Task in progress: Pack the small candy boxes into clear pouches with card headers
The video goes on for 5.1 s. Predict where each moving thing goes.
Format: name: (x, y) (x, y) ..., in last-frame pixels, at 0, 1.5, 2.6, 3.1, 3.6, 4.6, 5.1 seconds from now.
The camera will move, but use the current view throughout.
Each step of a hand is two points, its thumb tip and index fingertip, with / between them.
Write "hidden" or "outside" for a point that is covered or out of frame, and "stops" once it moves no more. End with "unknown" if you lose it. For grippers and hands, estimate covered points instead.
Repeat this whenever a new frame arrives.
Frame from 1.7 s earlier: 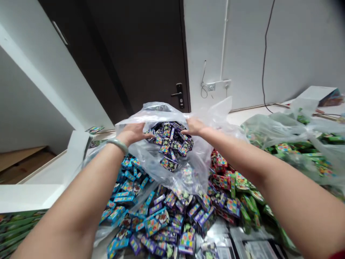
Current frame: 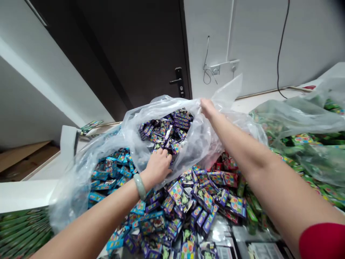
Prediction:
left hand: (172, 170)/(171, 163) (167, 175)/(170, 179) (138, 123)/(141, 129) (136, 127)/(133, 132) unknown

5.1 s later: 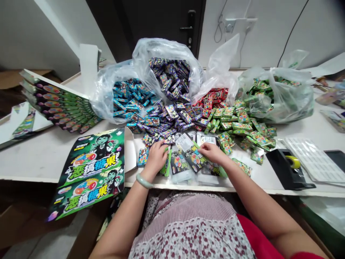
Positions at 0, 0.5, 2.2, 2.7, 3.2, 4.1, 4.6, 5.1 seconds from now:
printed cardboard display box with white interior: (94, 171) (94, 171) (100, 143) (105, 136) (113, 126) stops
clear pouch with black and green header: (191, 153) (193, 153) hidden hidden (191, 158) (196, 135) (177, 134) (192, 132)
left hand: (168, 151)/(171, 148) (190, 147)/(189, 143) (80, 133)/(85, 136) unknown
right hand: (197, 150)/(200, 152) (209, 140)/(208, 134) (110, 119)/(114, 128) (137, 133)/(136, 130) (207, 149)/(205, 139) (204, 134)/(205, 138) (199, 126)/(205, 106) (199, 133)/(199, 134)

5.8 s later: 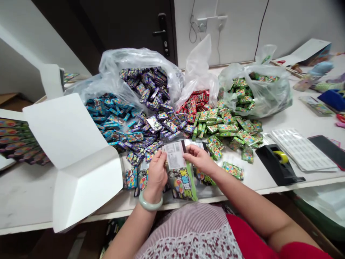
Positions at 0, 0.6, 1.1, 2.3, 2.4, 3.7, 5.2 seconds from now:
clear pouch with black and green header: (179, 171) (170, 171) (186, 184) (181, 191) (182, 191) (193, 180) (197, 181)
left hand: (168, 152)/(168, 149) (158, 156)/(156, 150) (173, 170)/(172, 162) (172, 180)/(174, 177) (173, 179)/(174, 177) (181, 166)/(179, 163) (185, 167)/(185, 164)
right hand: (183, 160)/(184, 156) (184, 189)/(188, 181) (190, 167)/(187, 161) (188, 175)/(185, 175) (188, 175)/(186, 175) (273, 168)/(268, 164) (229, 159)/(229, 159)

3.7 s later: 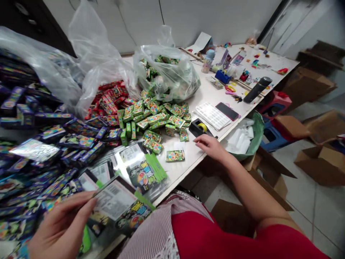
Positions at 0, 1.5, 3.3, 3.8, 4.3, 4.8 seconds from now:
clear pouch with black and green header: (123, 205) (124, 206) (105, 184) (114, 177) (64, 204) (85, 203)
small green candy box: (175, 155) (175, 155) (179, 160) (149, 148) (124, 177) (110, 183)
left hand: (96, 201)/(91, 199) (100, 200)/(100, 196) (80, 206)/(59, 201) (116, 191)/(102, 168) (78, 220)/(42, 200) (85, 229)/(59, 202)
right hand: (197, 143)/(194, 142) (155, 157)/(157, 157) (184, 161)/(184, 155) (157, 152)/(155, 145) (144, 184)/(120, 165) (129, 184)/(97, 171)

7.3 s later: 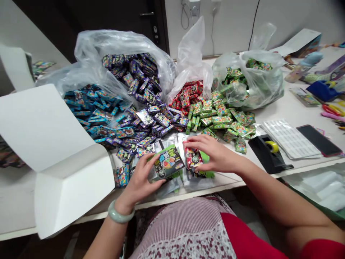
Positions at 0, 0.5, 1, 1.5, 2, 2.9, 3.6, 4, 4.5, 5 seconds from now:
clear pouch with black and green header: (166, 163) (169, 163) (157, 160) (151, 158) (157, 162) (168, 163) (143, 174) (135, 180) (151, 166) (160, 164)
small red candy box: (193, 158) (184, 156) hidden hidden hidden hidden hidden hidden hidden hidden
small purple candy box: hidden hidden (180, 124) (187, 134) (188, 150) (182, 156) hidden hidden hidden hidden
small blue candy box: hidden hidden hidden hidden hidden hidden (113, 136) (123, 131) (187, 139) (191, 148)
left hand: (162, 178)/(160, 155) (167, 179)/(164, 155) (158, 173)/(151, 152) (153, 172)/(145, 152) (157, 176)/(151, 156) (164, 180)/(161, 156) (147, 198)/(134, 170) (138, 201)/(126, 176) (150, 180)/(144, 161) (159, 177)/(156, 157)
right hand: (195, 166)/(185, 146) (185, 175)/(176, 148) (179, 126)/(181, 119) (192, 135)/(189, 128) (188, 157)/(186, 140) (189, 166)/(170, 147) (122, 139)/(122, 135) (121, 131)/(126, 129) (185, 142)/(183, 131) (192, 154)/(184, 138)

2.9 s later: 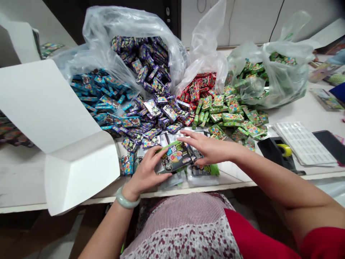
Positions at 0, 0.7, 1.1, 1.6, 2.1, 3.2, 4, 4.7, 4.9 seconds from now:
clear pouch with black and green header: (174, 157) (148, 165) (140, 171) (156, 158) (166, 156) (171, 153) (185, 175) (185, 173) (184, 168)
small blue candy box: hidden (119, 124) (129, 120) (194, 133) (197, 143) (185, 146) (183, 152) stops
left hand: (168, 173)/(168, 149) (151, 189)/(140, 161) (143, 191)/(132, 165) (155, 172)/(150, 152) (163, 169)/(162, 149) (173, 170)/(165, 147) (177, 169)/(171, 154) (172, 156)/(173, 154) (173, 154)/(172, 147)
right hand: (196, 162)/(178, 140) (128, 128)/(128, 124) (127, 119)/(132, 118) (192, 136)/(191, 125) (199, 150)/(191, 133) (186, 155)/(181, 139) (194, 159)/(192, 147) (190, 151)/(191, 150) (190, 153)/(191, 149)

